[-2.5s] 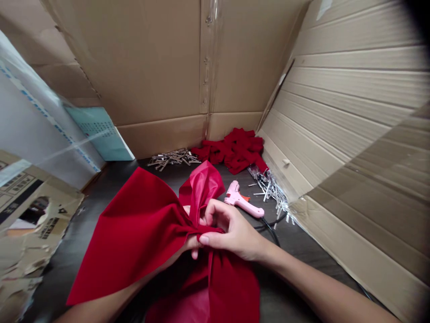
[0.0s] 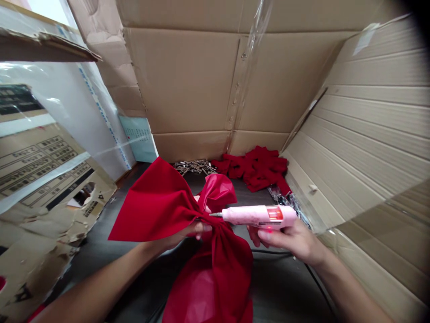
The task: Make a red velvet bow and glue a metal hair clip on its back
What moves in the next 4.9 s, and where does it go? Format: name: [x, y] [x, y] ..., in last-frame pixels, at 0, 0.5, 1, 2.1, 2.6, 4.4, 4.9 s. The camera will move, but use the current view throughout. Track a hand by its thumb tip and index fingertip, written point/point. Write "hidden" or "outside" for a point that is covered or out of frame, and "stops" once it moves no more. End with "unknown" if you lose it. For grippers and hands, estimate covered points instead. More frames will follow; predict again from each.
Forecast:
right hand: [256, 234]/[239, 227] [253, 238]/[230, 221] [251, 239]/[227, 220] [250, 238]/[227, 222] [250, 238]/[227, 222] [252, 237]/[229, 219] [252, 235]/[228, 217]

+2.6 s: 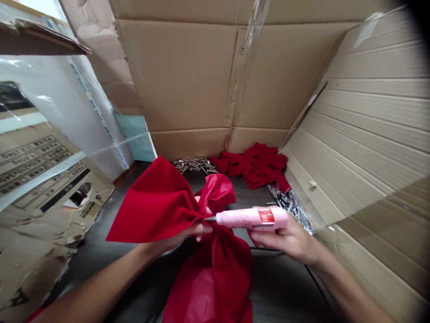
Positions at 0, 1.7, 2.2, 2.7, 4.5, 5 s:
large red velvet bow: [205, 220] [203, 216] [202, 214] [201, 214] [199, 206] [197, 203]
pink hot glue gun: [254, 218] [256, 216] [257, 215] [258, 215] [312, 190] [286, 175]
left hand: [208, 230]/[199, 233] [205, 225]/[193, 231] [203, 221]/[198, 225] [201, 221]/[196, 221] [201, 209]/[194, 210] [199, 203]/[191, 208]
right hand: [249, 237]/[226, 221] [251, 235]/[228, 218] [252, 234]/[227, 216] [253, 233]/[229, 215] [284, 193]/[284, 186] [275, 182]/[284, 179]

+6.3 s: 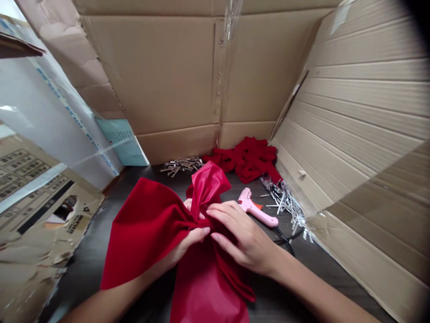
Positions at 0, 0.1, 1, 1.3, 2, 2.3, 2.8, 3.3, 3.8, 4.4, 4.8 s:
large red velvet bow: [202, 223] [203, 224] [205, 223] [203, 224] [204, 225] [205, 224] [205, 223] [206, 223] [204, 223] [203, 217] [201, 214]
left hand: [204, 228]/[204, 224] [204, 230]/[204, 227] [210, 228]/[205, 237] [210, 229]/[205, 237] [207, 229]/[205, 224] [209, 228]/[208, 229] [208, 226]/[206, 237] [206, 224]/[206, 236] [207, 228]/[209, 230] [201, 220]/[208, 218] [198, 217]/[205, 217]
right hand: [216, 234]/[206, 216] [215, 233]/[207, 220] [216, 224]/[213, 224] [214, 225]/[213, 226] [212, 229]/[208, 224] [212, 225]/[210, 224] [214, 225]/[213, 226] [215, 226]/[211, 224] [213, 228]/[210, 223] [227, 208]/[227, 217] [233, 202]/[235, 210]

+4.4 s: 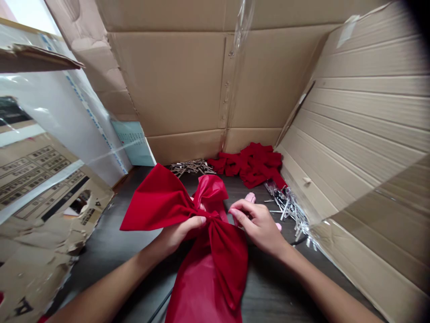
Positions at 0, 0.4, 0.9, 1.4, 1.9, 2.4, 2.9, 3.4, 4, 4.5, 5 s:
large red velvet bow: [208, 216] [206, 214] [211, 220] stops
left hand: [206, 218]/[212, 218] [204, 215]/[210, 216] [210, 222]/[215, 223] [214, 225]/[213, 232] [215, 226]/[212, 229] [215, 226]/[210, 231] [217, 224]/[216, 227] [216, 226]/[211, 229] [217, 227]/[214, 233] [215, 225]/[211, 229] [218, 224]/[216, 227]
right hand: [231, 209]/[231, 218] [238, 203]/[239, 211] [221, 222]/[216, 220] [227, 218]/[228, 227] [223, 225]/[220, 224] [221, 225]/[219, 228] [221, 222]/[218, 217] [220, 225]/[220, 227] [220, 225]/[219, 228] [220, 224]/[219, 226] [220, 223]/[217, 216]

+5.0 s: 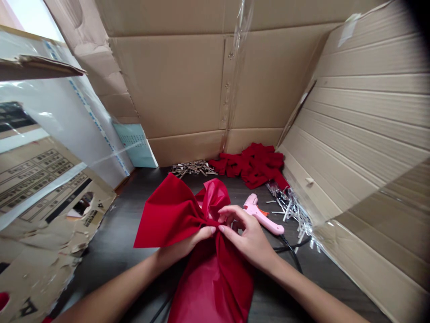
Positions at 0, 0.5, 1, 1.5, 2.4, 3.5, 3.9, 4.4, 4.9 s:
left hand: [219, 225]/[217, 229] [218, 227]/[214, 230] [212, 224]/[214, 235] [211, 225]/[214, 236] [213, 230]/[214, 238] [213, 230]/[205, 248] [213, 232]/[206, 248] [213, 228]/[204, 246] [211, 229]/[202, 243]
right hand: [221, 225]/[218, 218] [220, 224]/[219, 227] [222, 223]/[219, 227] [218, 226]/[216, 229] [217, 234]/[223, 232] [216, 233]/[218, 231] [215, 235]/[221, 234] [214, 234]/[219, 227] [214, 236]/[215, 226]

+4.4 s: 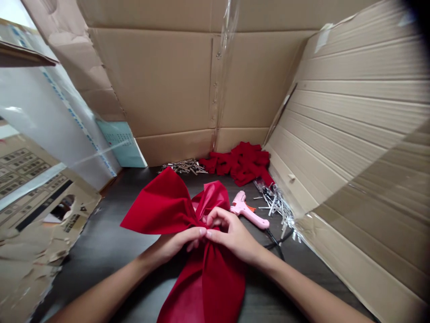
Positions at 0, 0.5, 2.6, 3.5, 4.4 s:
large red velvet bow: [204, 227] [204, 227] [187, 210] [193, 216] [190, 222]
left hand: [203, 227]/[194, 246] [200, 228]/[192, 243] [190, 207]/[185, 210] [197, 214]/[191, 221] [184, 227]/[190, 228]
right hand: [203, 233]/[209, 226] [203, 235]/[205, 225] [240, 220]/[231, 222] [208, 259]/[207, 261] [203, 245]/[189, 228]

